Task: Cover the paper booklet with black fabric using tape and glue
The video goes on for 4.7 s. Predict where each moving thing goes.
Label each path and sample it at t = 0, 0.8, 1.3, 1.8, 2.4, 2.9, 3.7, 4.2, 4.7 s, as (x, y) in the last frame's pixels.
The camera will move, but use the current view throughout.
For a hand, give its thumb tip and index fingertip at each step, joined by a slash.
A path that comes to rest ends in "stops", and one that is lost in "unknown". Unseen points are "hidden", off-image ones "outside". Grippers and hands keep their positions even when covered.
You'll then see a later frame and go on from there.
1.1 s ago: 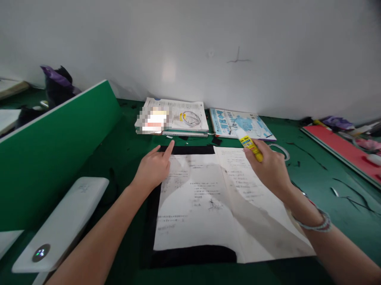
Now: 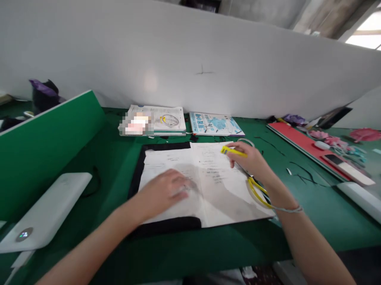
yellow glue stick: (232, 151) (213, 193) (206, 205) (222, 183) (206, 202) (233, 168) (294, 141) (282, 169) (284, 173)
left hand: (186, 193)/(190, 185) (194, 225)/(194, 212) (192, 228)/(197, 227) (191, 227)/(197, 228) (192, 227)/(197, 228) (191, 229)/(194, 227) (203, 236)/(201, 222) unknown
right hand: (227, 153)/(226, 149) (204, 193)/(211, 193) (201, 206)/(208, 205) (215, 178)/(222, 182) (200, 202)/(210, 203) (231, 160)/(237, 167) (294, 143)/(288, 148) (270, 173)/(281, 166) (292, 182)/(298, 171)

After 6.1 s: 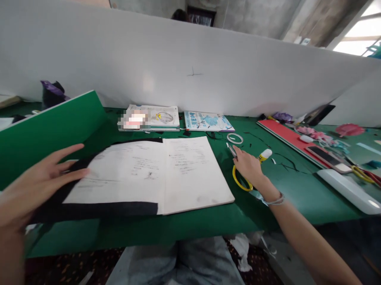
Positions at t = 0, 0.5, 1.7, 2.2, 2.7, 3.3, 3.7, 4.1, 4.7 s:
paper booklet with black fabric cover: (158, 176) hidden (186, 175) stops
right hand: (236, 158)/(234, 147) (233, 156)/(234, 147) (181, 140)/(180, 135) (158, 150)/(158, 141) (176, 142)/(175, 132) (187, 142)/(187, 134) (195, 139)/(197, 135) (194, 141)/(195, 134) (190, 143)/(192, 135)

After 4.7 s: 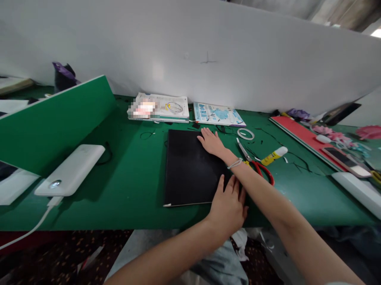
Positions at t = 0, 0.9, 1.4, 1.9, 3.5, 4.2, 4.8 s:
paper booklet with black fabric cover: (196, 167) (201, 169) (203, 124) (203, 116) (201, 160) (196, 166) (196, 166)
left hand: (250, 205)/(246, 186) (179, 145)/(178, 141) (181, 108)/(182, 90) (169, 107)/(171, 99) (189, 172)/(189, 168) unknown
right hand: (199, 135)/(201, 128) (213, 139)/(213, 134) (247, 90)/(226, 97) (275, 64)/(236, 81) (204, 111)/(204, 118) unknown

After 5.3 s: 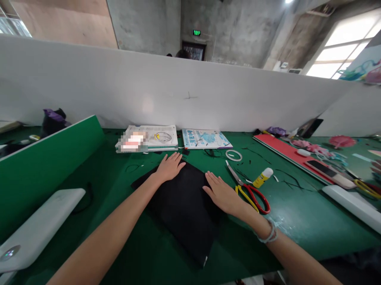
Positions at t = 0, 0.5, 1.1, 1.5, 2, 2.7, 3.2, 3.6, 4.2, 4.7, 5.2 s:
paper booklet with black fabric cover: (183, 207) (184, 196) (184, 190) (183, 191) (180, 191) (181, 189) (181, 195) (184, 200) stops
left hand: (184, 163)/(183, 155) (189, 158)/(185, 158) (189, 156)/(181, 160) (187, 155)/(180, 158) (186, 150)/(178, 156) (180, 144)/(177, 146) (180, 149)/(178, 150) (175, 153)/(173, 150) (197, 165)/(197, 164) (190, 159)/(189, 155) (190, 160)/(191, 155)
right hand: (203, 186)/(205, 174) (196, 169)/(196, 166) (198, 171)/(207, 173) (200, 167)/(207, 175) (201, 170)/(204, 175) (198, 167)/(206, 174) (201, 170)/(199, 168) (201, 171)/(200, 171) (201, 169)/(201, 173) (204, 166)/(202, 169) (190, 176)/(188, 166)

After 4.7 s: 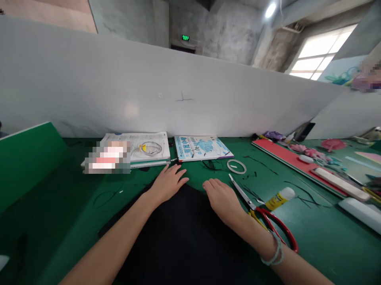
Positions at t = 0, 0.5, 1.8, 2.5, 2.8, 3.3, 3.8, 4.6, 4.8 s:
smartphone with lit screen: (108, 157) (108, 157) (108, 157) (108, 157) (108, 157) (108, 157) (108, 157) (105, 157) (80, 159)
left hand: (187, 178)/(186, 170) (188, 179)/(189, 170) (177, 198)/(175, 178) (163, 205)/(157, 185) (169, 211)/(165, 190) (165, 209)/(159, 189) (132, 173)/(118, 157) (113, 163)/(93, 149) (91, 164)/(64, 153)
right hand: (207, 188)/(204, 190) (190, 206)/(186, 188) (225, 232)/(213, 204) (223, 283)/(208, 237) (164, 189)/(162, 175) (163, 183)/(165, 169) (152, 160)/(151, 154) (142, 150)/(144, 146) (142, 150)/(144, 147)

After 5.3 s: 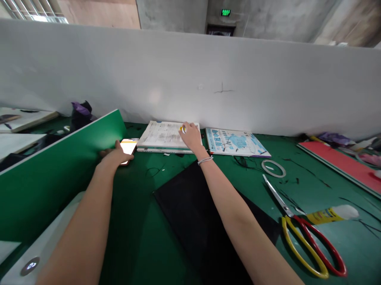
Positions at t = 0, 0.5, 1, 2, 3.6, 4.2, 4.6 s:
paper booklet with black fabric cover: (210, 223) (210, 223) (214, 227) (213, 218) (169, 138) (169, 135) (168, 134)
smartphone with lit screen: (126, 150) (122, 155) (118, 157) stops
small clear and yellow tape dispenser: (185, 129) (218, 108) (258, 188) (276, 201) (201, 187) stops
left hand: (133, 155)/(115, 142) (138, 148)/(125, 139) (199, 175)/(188, 174) (196, 168)/(198, 163) (140, 141)/(143, 145) (146, 143)/(145, 148) (147, 147)/(146, 146)
right hand: (181, 130)/(182, 128) (212, 112)/(211, 109) (250, 182)/(248, 177) (278, 174)/(262, 171) unknown

